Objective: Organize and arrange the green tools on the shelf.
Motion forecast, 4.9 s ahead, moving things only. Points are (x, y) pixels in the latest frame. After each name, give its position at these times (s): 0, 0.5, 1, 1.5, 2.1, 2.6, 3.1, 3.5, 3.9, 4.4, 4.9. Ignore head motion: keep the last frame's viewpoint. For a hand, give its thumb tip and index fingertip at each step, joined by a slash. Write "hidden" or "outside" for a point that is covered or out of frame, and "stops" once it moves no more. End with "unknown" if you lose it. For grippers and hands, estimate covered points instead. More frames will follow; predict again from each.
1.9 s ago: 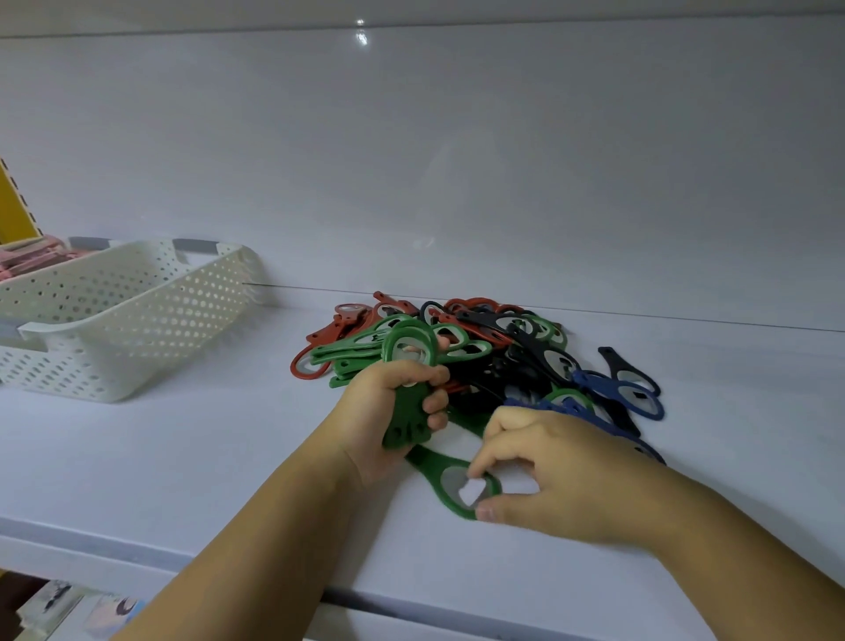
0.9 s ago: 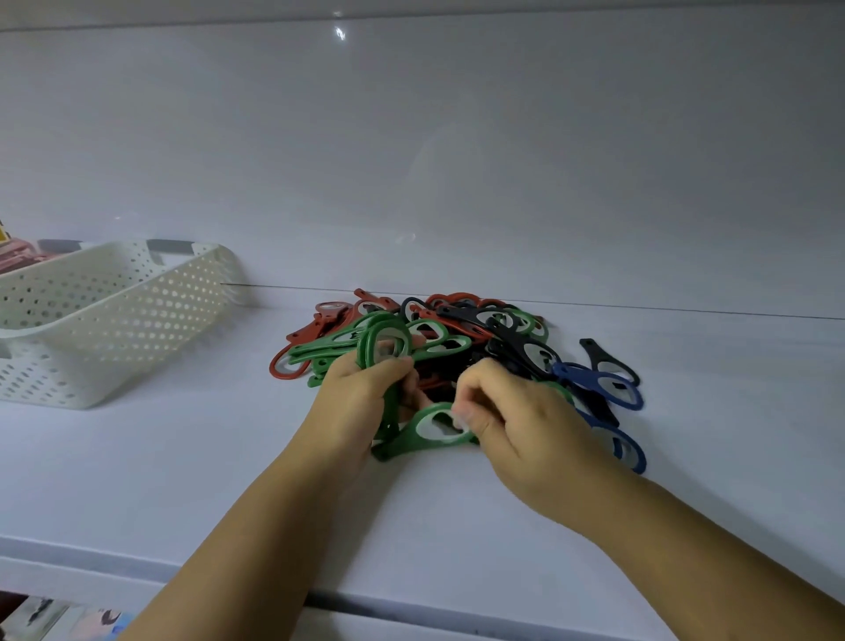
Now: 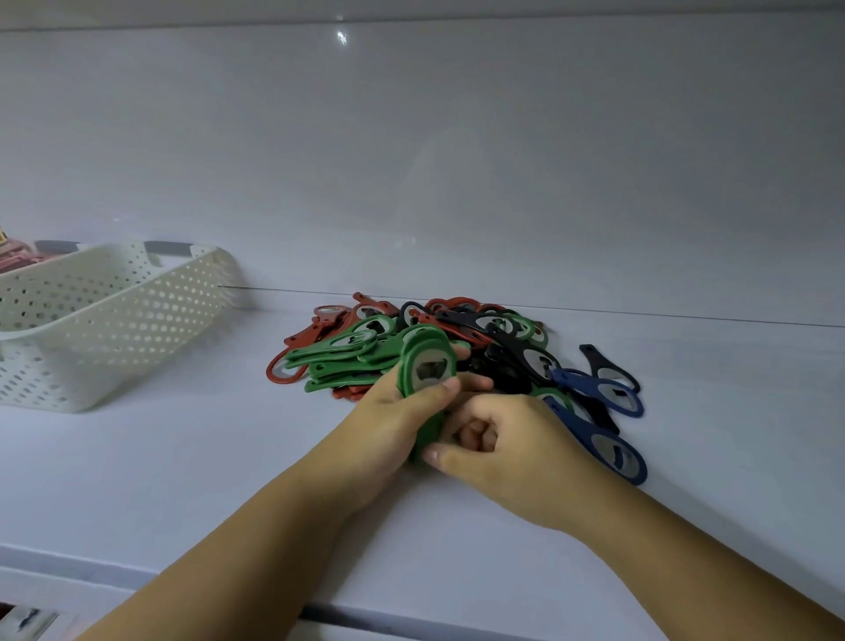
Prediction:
stack of green bottle openers: (426, 390) (451, 387) (453, 406) (453, 411) (469, 423) (446, 412) (660, 378) outside outside outside outside
left hand: (465, 381)/(475, 356) (473, 385)/(492, 352) (501, 427)/(477, 314) (511, 421)/(492, 386) (516, 453)/(511, 372) (476, 390)/(474, 351) (756, 346)/(705, 326) outside outside outside (736, 452)/(753, 450)
right hand: (422, 448)/(442, 448) (433, 439)/(437, 422) (433, 469)/(418, 453) (440, 463)/(429, 455) (434, 494)/(449, 485) (443, 486)/(502, 493) (683, 450)/(717, 469) outside outside outside (611, 387)/(635, 412)

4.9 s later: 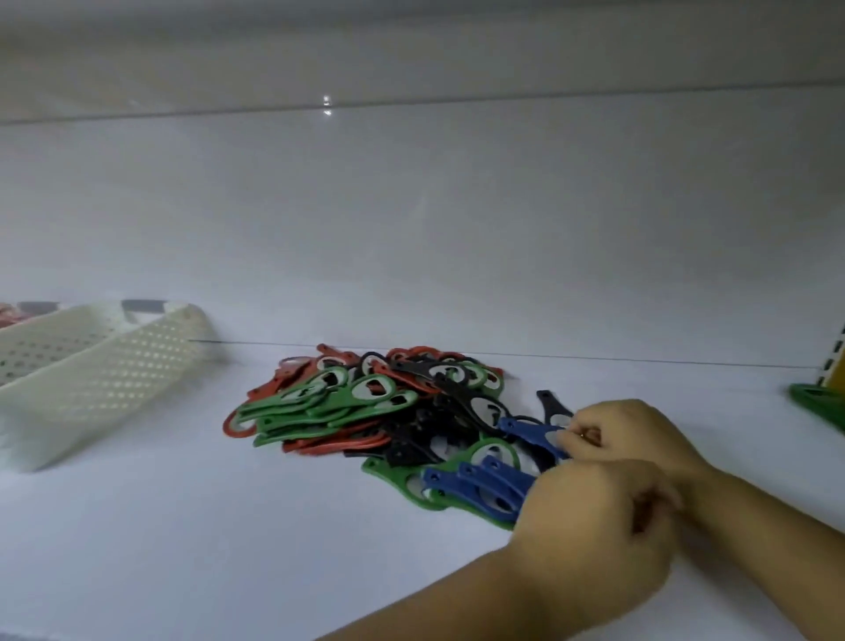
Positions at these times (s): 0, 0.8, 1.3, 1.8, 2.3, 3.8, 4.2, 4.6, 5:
stack of green bottle openers: (343, 398) (359, 387) (387, 354) (387, 336) (416, 385) (406, 388) (441, 411) (426, 405) (427, 406)
green bottle opener: hidden hidden hidden hidden hidden (489, 364) (449, 407) (431, 400) (433, 407)
green bottle opener: hidden hidden hidden hidden hidden (511, 426) (511, 426) (518, 425) (521, 379)
left hand: (651, 498)/(670, 495) (370, 390)/(369, 363) (382, 356)/(392, 346) (379, 301)/(406, 303) (411, 347)/(455, 352) (427, 366)/(449, 366) (464, 386)/(486, 390) (458, 397)/(460, 406) (460, 389)/(478, 396)
right hand: (554, 432)/(579, 457) (409, 423)/(434, 451) (425, 406)/(449, 432) (427, 375)/(420, 367) (418, 398)/(413, 393) (487, 367)/(496, 373) (460, 396)/(465, 412) (492, 415)/(525, 417) (516, 348)/(520, 340)

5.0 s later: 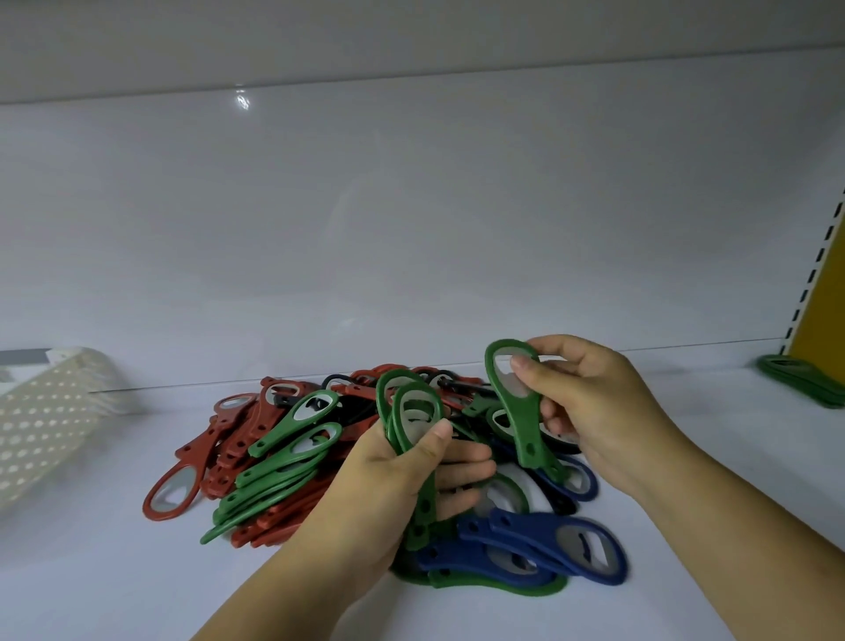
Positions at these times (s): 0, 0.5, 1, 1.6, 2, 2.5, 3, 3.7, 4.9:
stack of green bottle openers: (413, 449) (452, 461) (435, 471) (440, 438) (361, 583) (366, 607) (353, 627) (360, 557) outside
green bottle opener: (519, 399) (467, 454) hidden hidden hidden hidden hidden hidden hidden
left hand: (451, 423)/(472, 427) (501, 475)/(506, 489) (490, 464)/(488, 461) (502, 458)/(479, 437) outside/(372, 471) outside/(386, 533) outside/(388, 566) (408, 588)/(370, 483) outside
right hand: (507, 362)/(510, 353) (474, 402)/(452, 370) (444, 416)/(426, 373) (412, 522)/(397, 485) outside outside outside outside outside

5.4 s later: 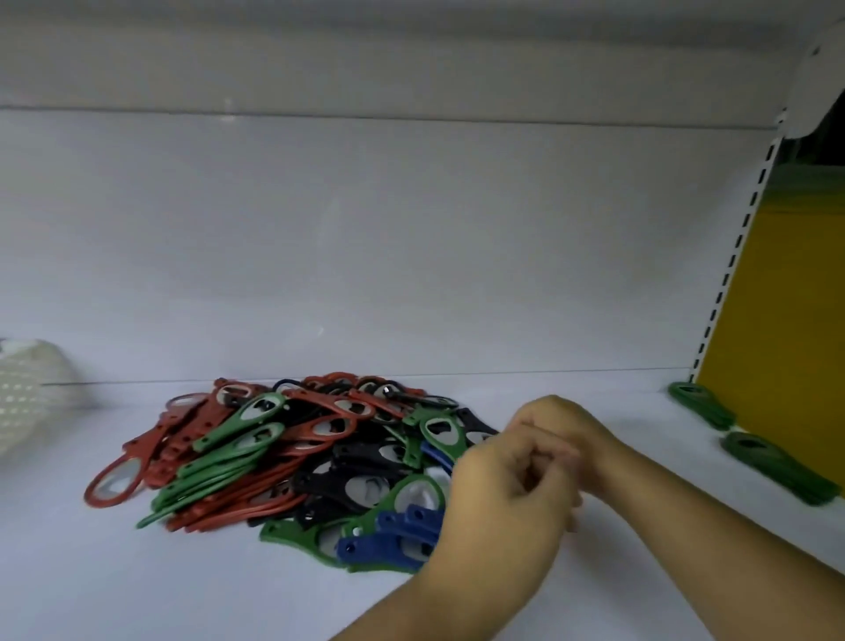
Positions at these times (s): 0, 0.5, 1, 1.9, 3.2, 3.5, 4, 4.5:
stack of green bottle openers: (445, 435) (454, 417) (346, 443) (353, 465) (359, 470) (357, 472) (345, 480) (369, 508)
green bottle opener: hidden (411, 416) (416, 420) (394, 404) (369, 451) hidden hidden hidden
green bottle opener: hidden hidden hidden hidden hidden hidden (411, 441) (388, 491)
left hand: (559, 460)/(587, 472) (368, 401)/(382, 404) (361, 416)/(390, 413) (359, 392)/(397, 410) (360, 407)/(404, 430) (368, 440)/(403, 438) (368, 428)/(384, 415) (396, 413)/(435, 475)
right hand: (508, 450)/(518, 462) (443, 408)/(457, 416) (411, 428)/(397, 407) (417, 400)/(408, 395) (381, 472)/(348, 455) (431, 452)/(425, 459) (423, 427)/(432, 427) (401, 418)/(396, 420)

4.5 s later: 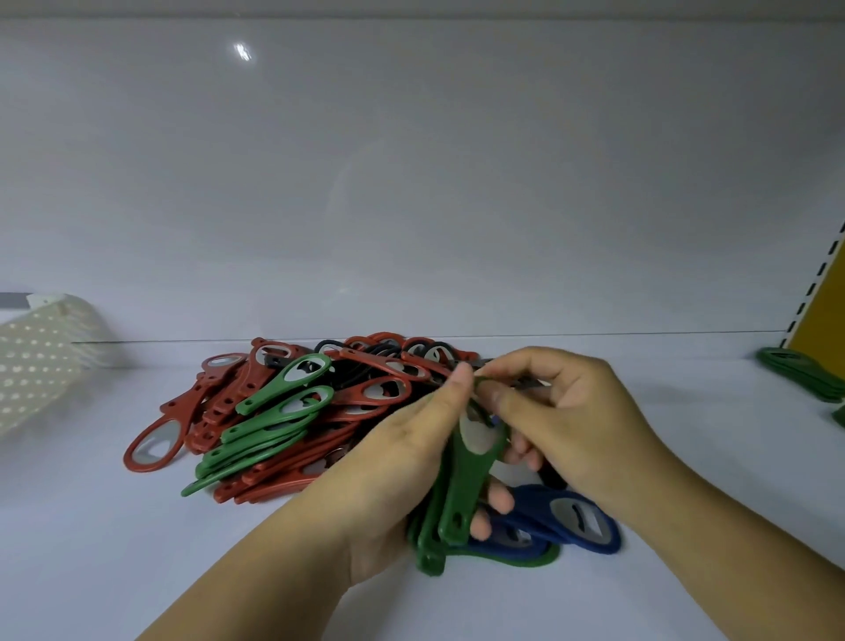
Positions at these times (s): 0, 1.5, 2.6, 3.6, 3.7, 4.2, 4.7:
stack of green bottle openers: (452, 482) outside (377, 633) outside outside outside hidden
left hand: (484, 372)/(526, 446) outside/(443, 512) outside/(418, 539) outside outside outside (740, 507)/(799, 526)
right hand: (480, 379)/(476, 381) outside outside outside outside outside (514, 367)/(519, 385)

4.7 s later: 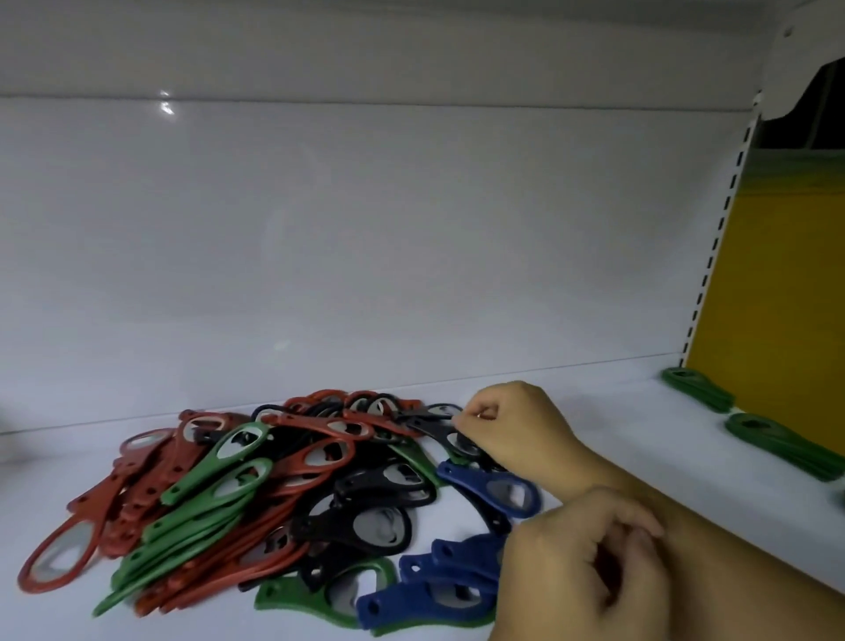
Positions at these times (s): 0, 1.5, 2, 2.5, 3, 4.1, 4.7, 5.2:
green bottle opener: hidden (444, 419) (461, 410) (365, 422) (344, 458) (339, 452) (327, 458) (334, 473)
bunch of blue bottle openers: (436, 582) (436, 582) (436, 582) (436, 582) (436, 582) (436, 582) (480, 501) hidden
green bottle opener: (436, 625) (436, 625) (436, 625) (436, 625) (436, 625) (436, 625) (436, 625) (429, 512)
black bottle opener: hidden (555, 412) (550, 420) (543, 430) stops
left hand: (646, 541)/(689, 553) (395, 437)/(414, 447) (362, 424)/(384, 425) (379, 410)/(396, 407) (355, 421)/(361, 411) (339, 430)/(338, 401) (325, 412)/(339, 390) (352, 412)/(363, 410)
right hand: (453, 415)/(459, 432) (448, 437)/(470, 410) (498, 378)/(495, 392) (404, 419)/(387, 424) (395, 429)/(389, 439) (390, 542)/(372, 459) (440, 520)/(420, 492) (395, 511)/(404, 493)

